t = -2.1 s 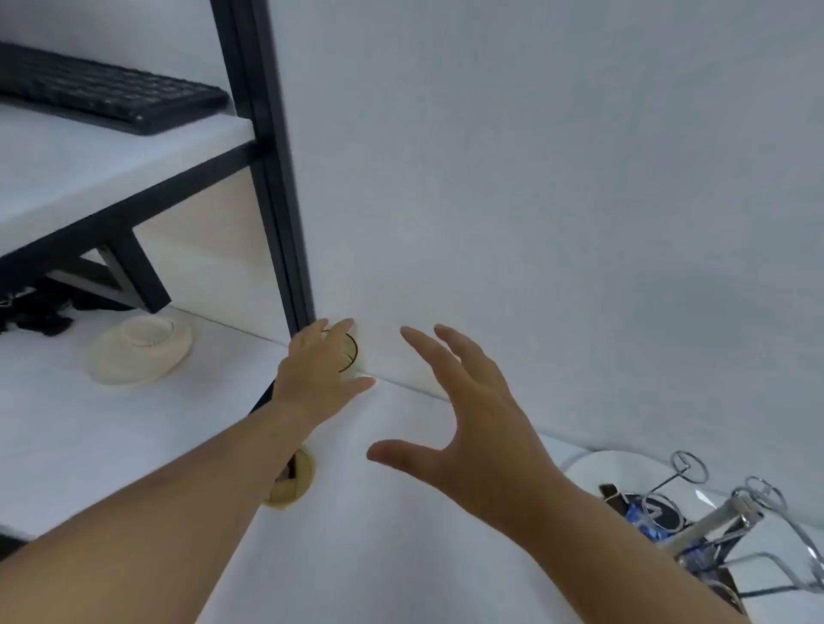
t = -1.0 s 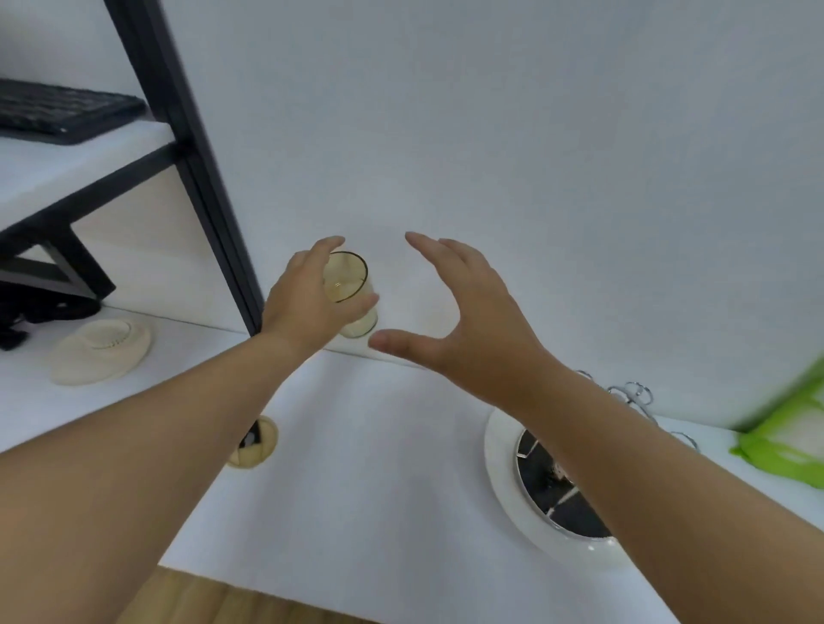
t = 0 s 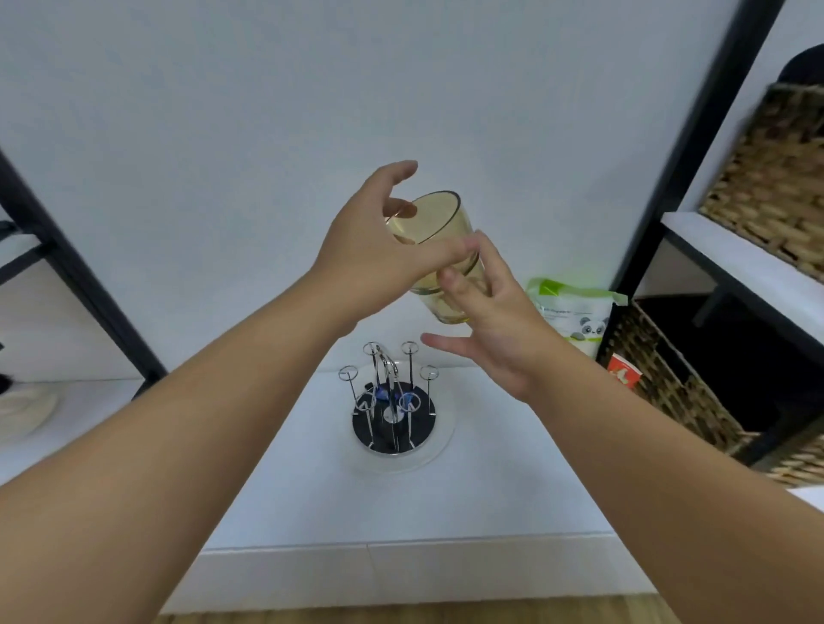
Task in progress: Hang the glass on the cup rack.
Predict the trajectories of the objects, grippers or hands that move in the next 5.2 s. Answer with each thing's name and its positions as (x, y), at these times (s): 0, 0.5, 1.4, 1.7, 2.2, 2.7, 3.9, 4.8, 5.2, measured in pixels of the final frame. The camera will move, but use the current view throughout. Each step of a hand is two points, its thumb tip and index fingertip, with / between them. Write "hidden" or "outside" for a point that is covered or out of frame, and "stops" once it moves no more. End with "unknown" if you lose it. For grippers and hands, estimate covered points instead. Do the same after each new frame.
pale yellow glass: (440, 255) (480, 302) (470, 398) (427, 398) (396, 408) (398, 413) (393, 411) (412, 398) (427, 398)
chrome cup rack with round base: (394, 412) (394, 412) (394, 413) (392, 413) (387, 414) (386, 414) (377, 412) (368, 408) (374, 401)
left hand: (479, 235)/(419, 158) (512, 304)/(479, 221) (374, 401)/(371, 387) (371, 400)/(368, 391) (369, 400)/(368, 391) (369, 399)/(368, 389) (342, 370)/(345, 358) (357, 397)/(352, 382) (367, 354)/(355, 327)
right hand: (429, 269)/(466, 232) (516, 288)/(453, 293) (478, 373)/(495, 362) (418, 392)/(440, 340) (395, 416)/(399, 349) (402, 430)/(395, 357) (385, 417)/(396, 348) (416, 405)/(416, 342) (423, 385)/(430, 313)

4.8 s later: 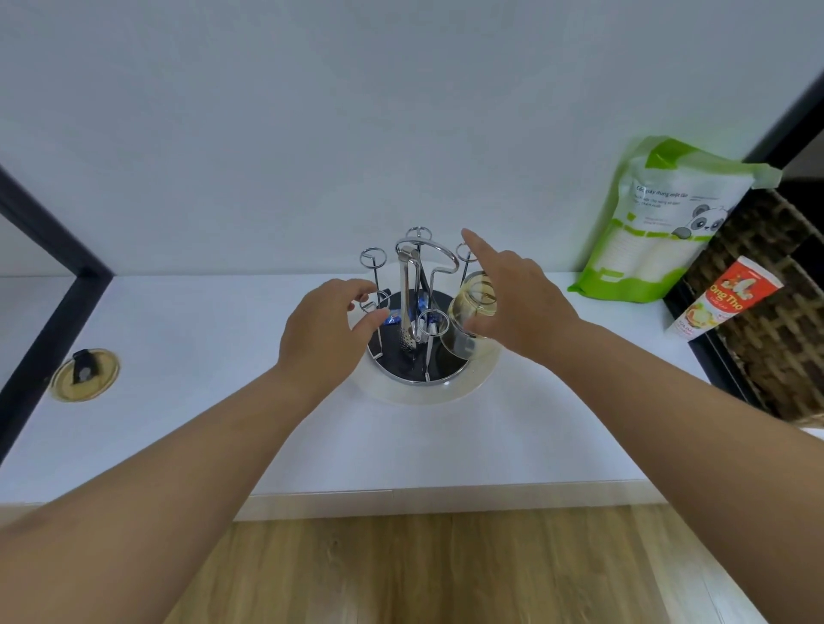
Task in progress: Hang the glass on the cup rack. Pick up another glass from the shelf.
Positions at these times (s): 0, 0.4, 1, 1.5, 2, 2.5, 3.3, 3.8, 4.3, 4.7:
left hand: (382, 308)/(373, 286) (409, 240)/(384, 195) unknown
right hand: (464, 321)/(469, 229) (490, 293)/(510, 175) unknown

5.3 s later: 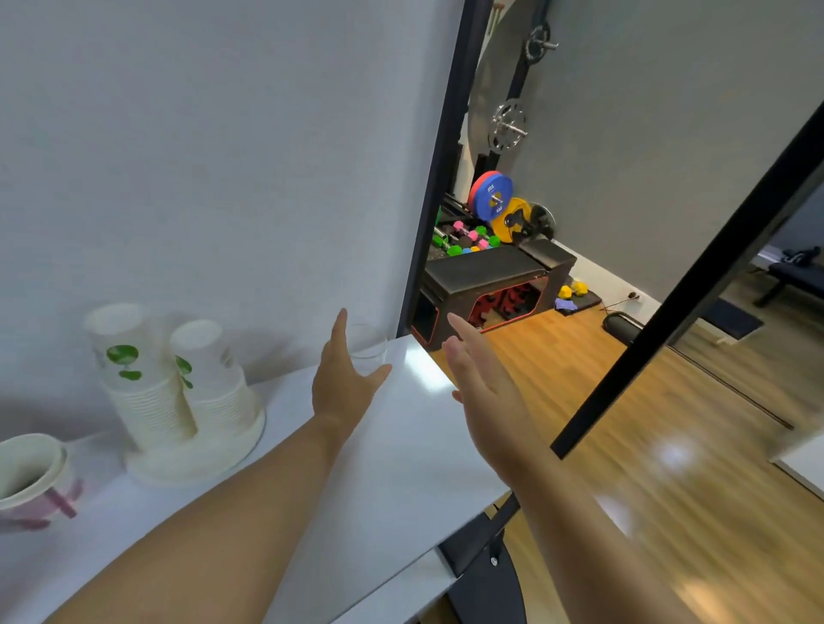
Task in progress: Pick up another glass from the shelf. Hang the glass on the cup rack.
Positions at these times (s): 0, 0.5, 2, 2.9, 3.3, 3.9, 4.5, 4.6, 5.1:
clear glass with panda face: (367, 352) (383, 306) hidden hidden hidden hidden hidden hidden hidden
left hand: (394, 365)/(342, 311) (423, 314)/(341, 217) unknown
right hand: (450, 336)/(449, 307) (475, 303)/(458, 284) unknown

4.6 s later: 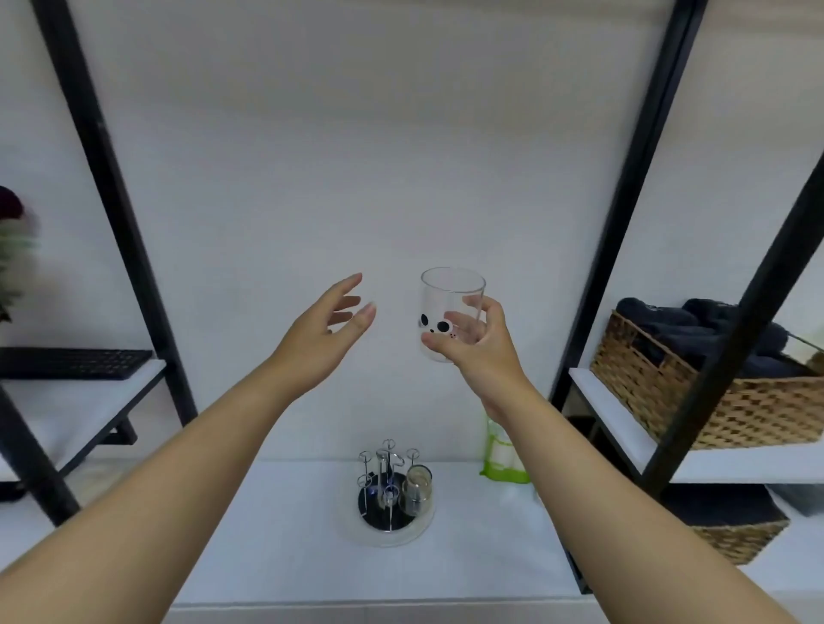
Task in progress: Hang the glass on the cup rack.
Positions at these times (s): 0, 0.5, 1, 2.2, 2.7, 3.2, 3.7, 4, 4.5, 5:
clear glass with panda face: (451, 314) (373, 351) (369, 402) (397, 483) (381, 489) (378, 499) (380, 500) (382, 500) (396, 493) (404, 485)
left hand: (373, 305)/(362, 274) (396, 347)/(373, 301) (390, 392)/(369, 357) (367, 482)/(366, 473) (368, 484)/(364, 470) (368, 484)/(364, 471) (368, 484)/(364, 472) (369, 486)/(365, 475) (368, 492)/(365, 473) (361, 486)/(364, 476)
right hand: (424, 337)/(461, 302) (358, 381)/(396, 351) (399, 414)/(401, 407) (396, 489)/(408, 454) (381, 499)/(387, 449) (378, 510)/(382, 456) (378, 514)/(384, 461) (376, 514)/(387, 465) (390, 507)/(401, 461) (397, 505)/(405, 464)

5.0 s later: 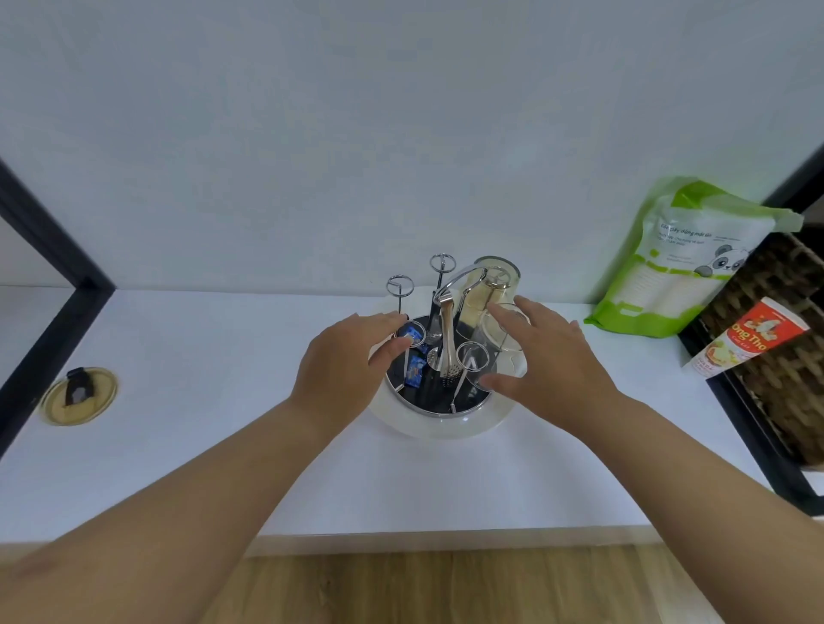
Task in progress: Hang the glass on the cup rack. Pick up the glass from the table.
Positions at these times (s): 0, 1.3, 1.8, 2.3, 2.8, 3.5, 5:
chrome cup rack with round base: (443, 360) (465, 318) (465, 318) (465, 318) hidden hidden hidden
clear glass with panda face: (500, 337) (544, 335) (544, 335) (544, 335) hidden hidden hidden

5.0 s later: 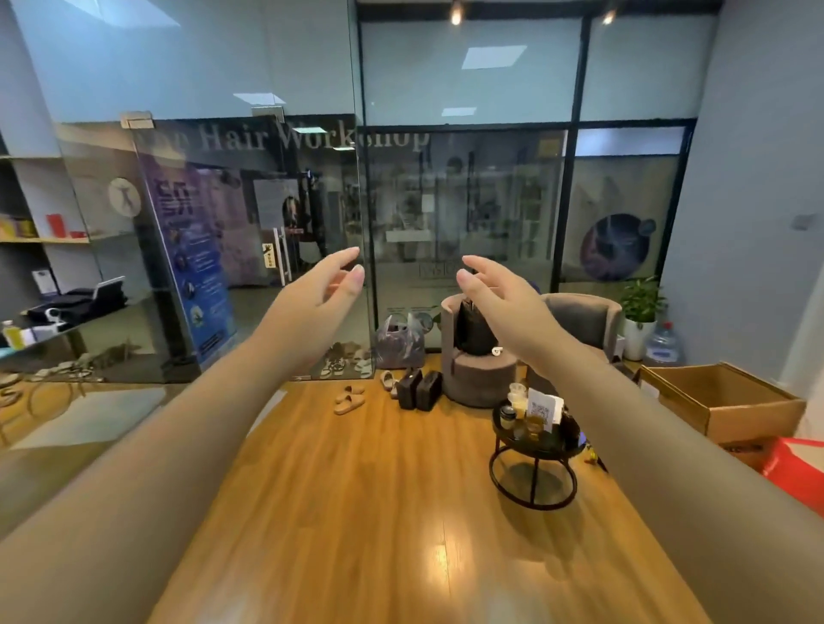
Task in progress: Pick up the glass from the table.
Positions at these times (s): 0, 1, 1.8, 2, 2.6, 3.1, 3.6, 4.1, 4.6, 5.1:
dark amber glass with lettering: (534, 426) (534, 426) (534, 426) (534, 426) (534, 426) (534, 426) (539, 425) (543, 414) (585, 350) (635, 285)
left hand: (360, 269)/(358, 242) (496, 249)/(502, 241) (549, 291)/(553, 286) (548, 308)/(552, 303) (541, 375)/(544, 371) (544, 413)/(544, 405) (541, 431)/(544, 418) (544, 418)/(549, 406) (588, 354)/(599, 341) (643, 284)/(659, 269)
right hand: (459, 271)/(464, 253) (530, 242)/(540, 236) (581, 288)/(586, 287) (566, 304)/(572, 305) (547, 363)/(552, 366) (544, 387)/(549, 390) (541, 393)/(546, 397) (549, 389)/(557, 392) (570, 349)/(595, 340) (620, 291)/(654, 271)

